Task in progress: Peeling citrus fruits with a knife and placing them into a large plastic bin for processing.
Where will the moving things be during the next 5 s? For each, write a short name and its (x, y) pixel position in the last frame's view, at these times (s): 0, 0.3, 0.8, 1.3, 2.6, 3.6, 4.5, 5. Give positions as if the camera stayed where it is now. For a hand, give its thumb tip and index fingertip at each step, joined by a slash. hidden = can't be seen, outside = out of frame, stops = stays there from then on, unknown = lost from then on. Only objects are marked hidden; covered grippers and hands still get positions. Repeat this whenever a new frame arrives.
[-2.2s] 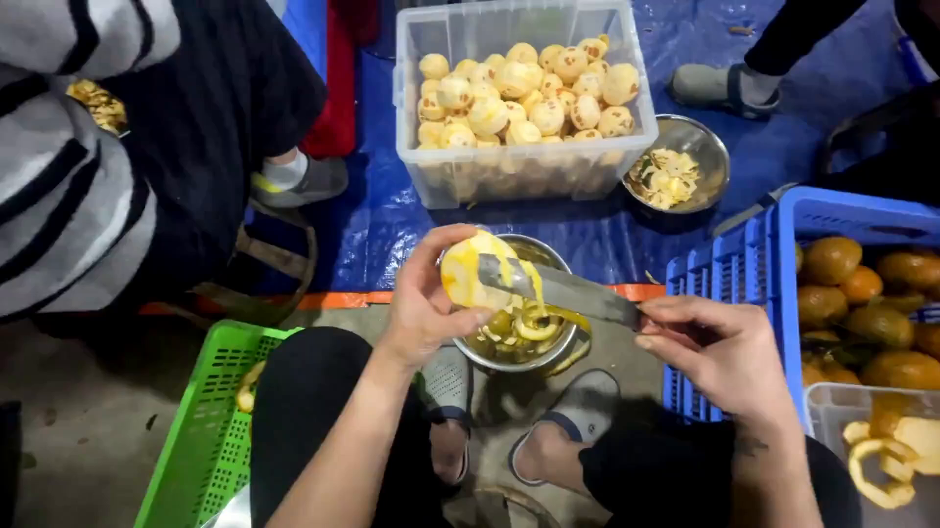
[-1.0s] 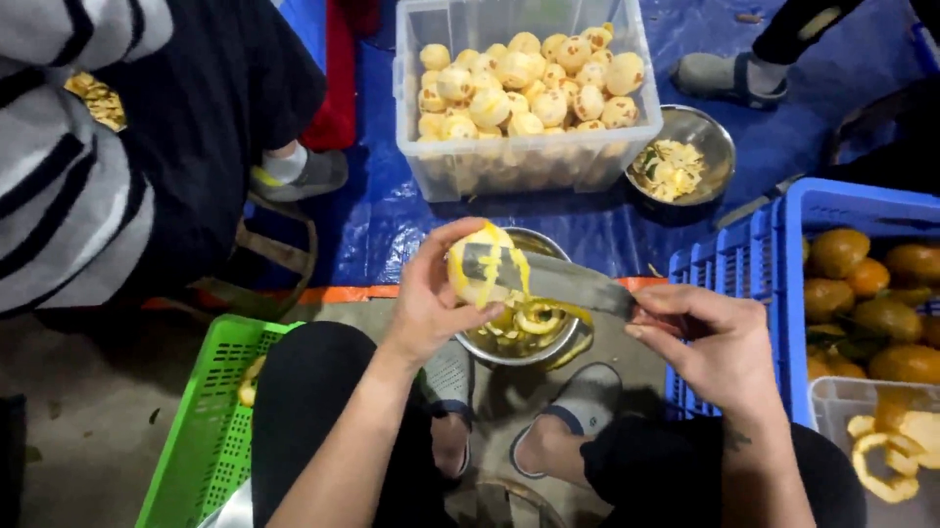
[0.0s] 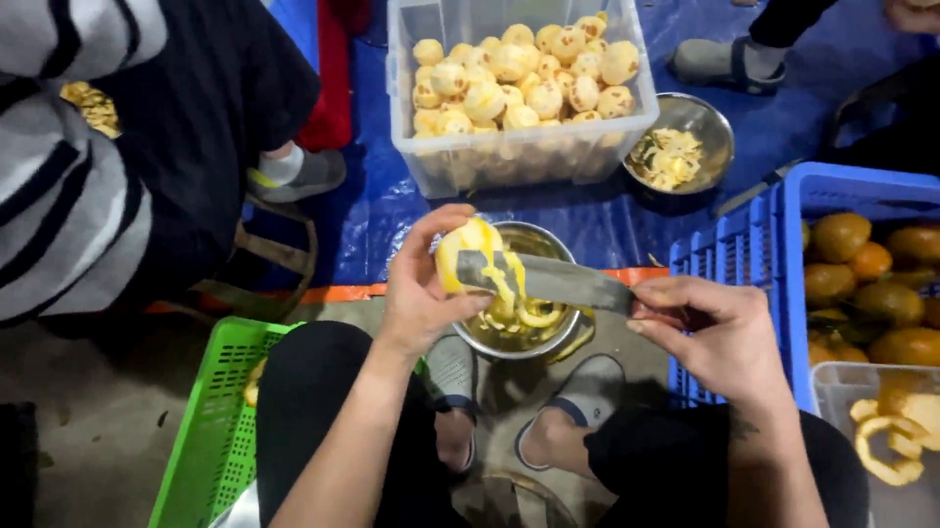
peeled pale yellow citrus fruit: (472, 257) (474, 254) (476, 253) (469, 251) (482, 263) (480, 256) (451, 243) (455, 242)
wide-bladed knife with red handle: (573, 285) (576, 282) (565, 280) (550, 282) (558, 272) (561, 278) (568, 283) (563, 274)
left hand: (490, 296)/(464, 227) (492, 296)/(464, 223) (493, 300)/(464, 216) (483, 302)/(452, 205) (506, 309)/(475, 217) (502, 302)/(481, 220) (488, 277)/(435, 215) (491, 280)/(441, 213)
right hand: (632, 328)/(640, 299) (637, 325)/(643, 299) (624, 323)/(634, 294) (606, 328)/(617, 301) (608, 321)/(620, 293) (619, 323)/(628, 296) (625, 328)/(632, 299) (617, 319)/(630, 295)

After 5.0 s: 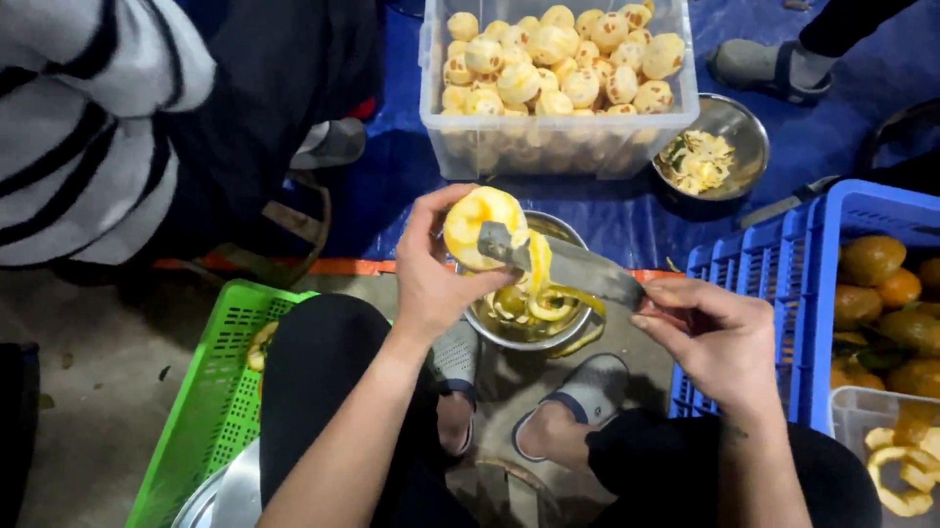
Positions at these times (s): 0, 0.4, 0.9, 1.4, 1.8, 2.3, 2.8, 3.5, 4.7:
peeled pale yellow citrus fruit: (483, 227) (486, 232) (489, 238) (480, 241) (484, 250) (478, 232) (471, 219) (487, 228) (516, 261)
wide-bladed knife with red handle: (586, 271) (591, 272) (586, 274) (589, 276) (585, 277) (592, 278) (594, 280) (566, 278) (567, 262)
left hand: (516, 270)/(472, 195) (518, 277)/(479, 197) (516, 287)/(482, 196) (509, 287)/(472, 199) (517, 301)/(484, 207) (508, 284)/(465, 191) (496, 255)/(454, 184) (505, 274)/(466, 188) (538, 301)/(512, 224)
right hand: (638, 322)/(655, 300) (639, 324)/(654, 301) (633, 325)/(649, 296) (635, 326)/(649, 299) (630, 329)/(644, 304) (636, 329)/(652, 300) (649, 328)/(665, 300) (615, 326)/(630, 298) (605, 311)/(619, 284)

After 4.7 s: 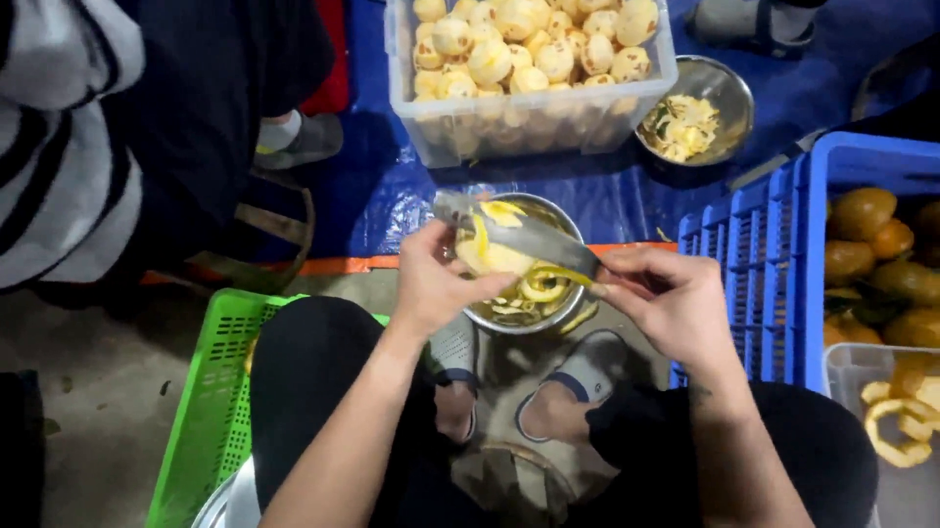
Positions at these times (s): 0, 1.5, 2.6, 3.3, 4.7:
peeled pale yellow citrus fruit: (493, 246) (484, 233) (457, 212) (467, 222) (468, 210)
wide-bladed knife with red handle: (546, 242) (543, 235) (541, 251) (550, 244) (527, 248)
left hand: (518, 285)/(487, 208) (510, 261)/(464, 197) (482, 245)/(429, 185) (498, 259)/(443, 189) (492, 253)/(442, 174)
right hand: (588, 290)/(600, 260) (581, 295)/(597, 261) (584, 305)/(596, 274) (595, 300)/(609, 270) (571, 301)/(585, 273)

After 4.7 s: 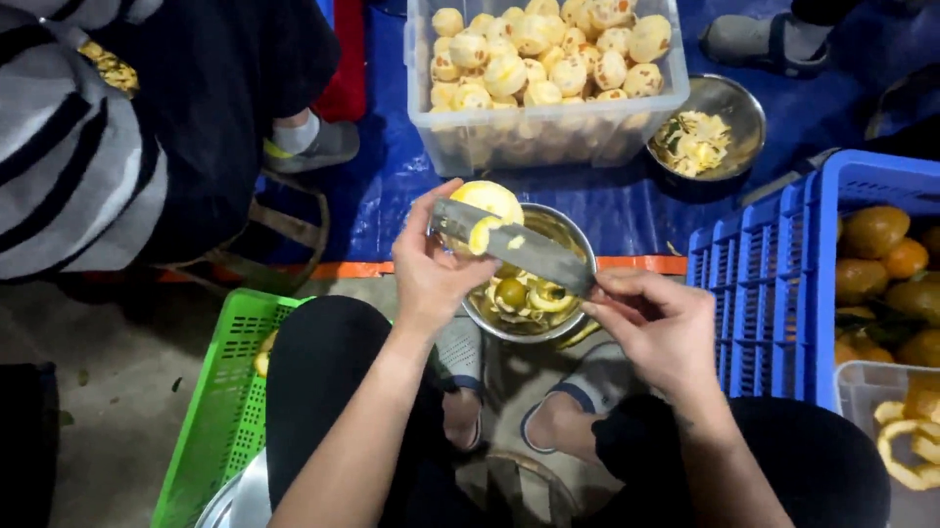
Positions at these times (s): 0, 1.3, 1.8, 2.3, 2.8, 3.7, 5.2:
peeled pale yellow citrus fruit: (483, 217) (490, 233) (524, 278) (444, 201) (382, 200) (413, 211) (444, 222)
wide-bladed knife with red handle: (539, 255) (591, 264) (578, 256) (569, 276) (548, 301) (587, 262) (580, 295)
left hand: (506, 259)/(459, 182) (500, 273)/(478, 199) (521, 307)/(525, 230) (443, 225)/(413, 183) (352, 230)/(361, 181) (386, 235)/(395, 188) (457, 277)/(404, 199)
right hand: (582, 309)/(596, 281) (647, 312)/(662, 285) (632, 303)/(645, 281) (591, 308)/(598, 310) (560, 330)/(554, 339) (617, 332)/(629, 313) (636, 354)/(655, 337)

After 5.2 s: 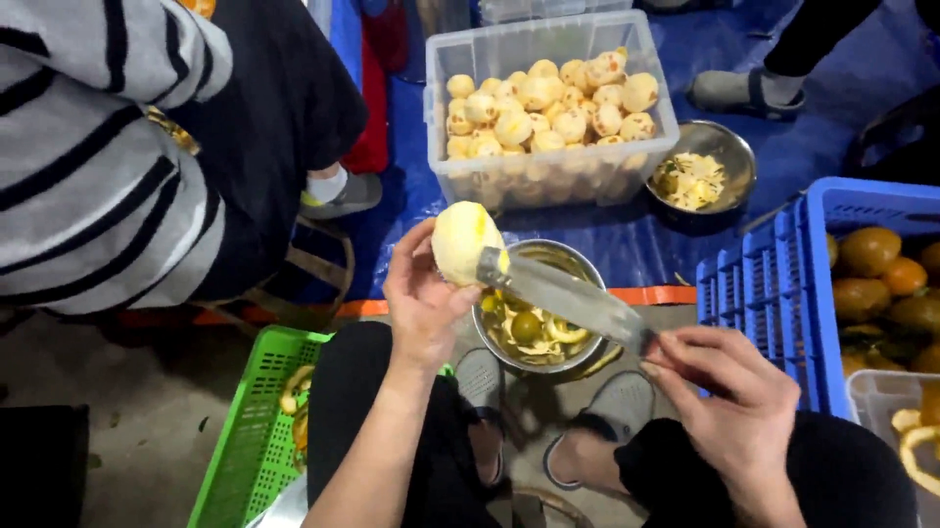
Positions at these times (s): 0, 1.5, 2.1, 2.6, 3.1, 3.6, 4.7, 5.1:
peeled pale yellow citrus fruit: (467, 243) (495, 254) (456, 240) (479, 255) (474, 251) (491, 253) (513, 280) (452, 254)
wide-bladed knife with red handle: (590, 307) (574, 296) (564, 312) (563, 309) (558, 318) (563, 314) (552, 290) (540, 318)
left hand: (480, 291)/(432, 225) (485, 309)/(453, 241) (470, 295)/(403, 220) (474, 314)/(434, 232) (471, 307)/(428, 224) (486, 310)/(447, 233) (490, 334)/(464, 250) (385, 289)/(428, 225)
right hand: (645, 359)/(661, 341) (633, 351)/(642, 326) (611, 373)/(621, 349) (612, 366)/(626, 345) (613, 370)/(626, 350) (614, 365)/(629, 347) (602, 349)/(613, 331) (562, 353)/(563, 354)

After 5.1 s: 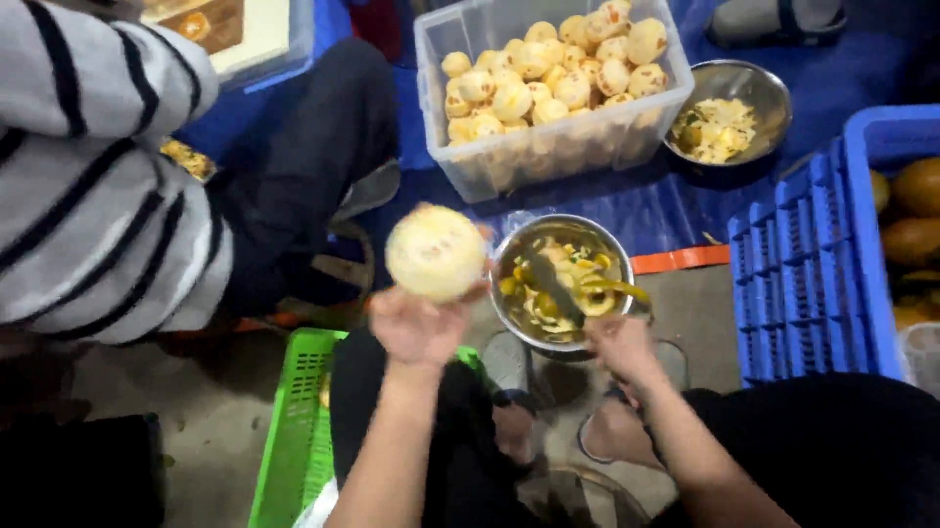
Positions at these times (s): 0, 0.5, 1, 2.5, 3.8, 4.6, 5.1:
peeled pale yellow citrus fruit: (436, 254) (302, 336) (425, 303) (336, 261) (454, 109) stops
wide-bladed knife with red handle: (561, 298) (574, 287) (582, 322) (580, 325) (524, 298) (517, 274) (523, 278)
long curled green peel strip: (620, 287) (620, 287) (620, 287) (620, 287) (618, 289) (592, 291) (592, 291)
short green-yellow peel piece: (622, 336) (622, 336) (622, 336) (622, 336) (622, 336) (615, 341) (577, 318)
left hand: (381, 293)/(419, 223) (282, 374)/(309, 279) (432, 341)/(423, 262) (333, 272)/(310, 244) (517, 305)/(513, 334) (517, 292)/(515, 302) (520, 289)/(513, 299)
right hand: (586, 331)/(588, 332) (600, 325)/(611, 317) (631, 385)/(641, 364) (605, 349)/(612, 343) (627, 307)/(665, 284) (616, 318)/(618, 331) (563, 327)/(586, 316)

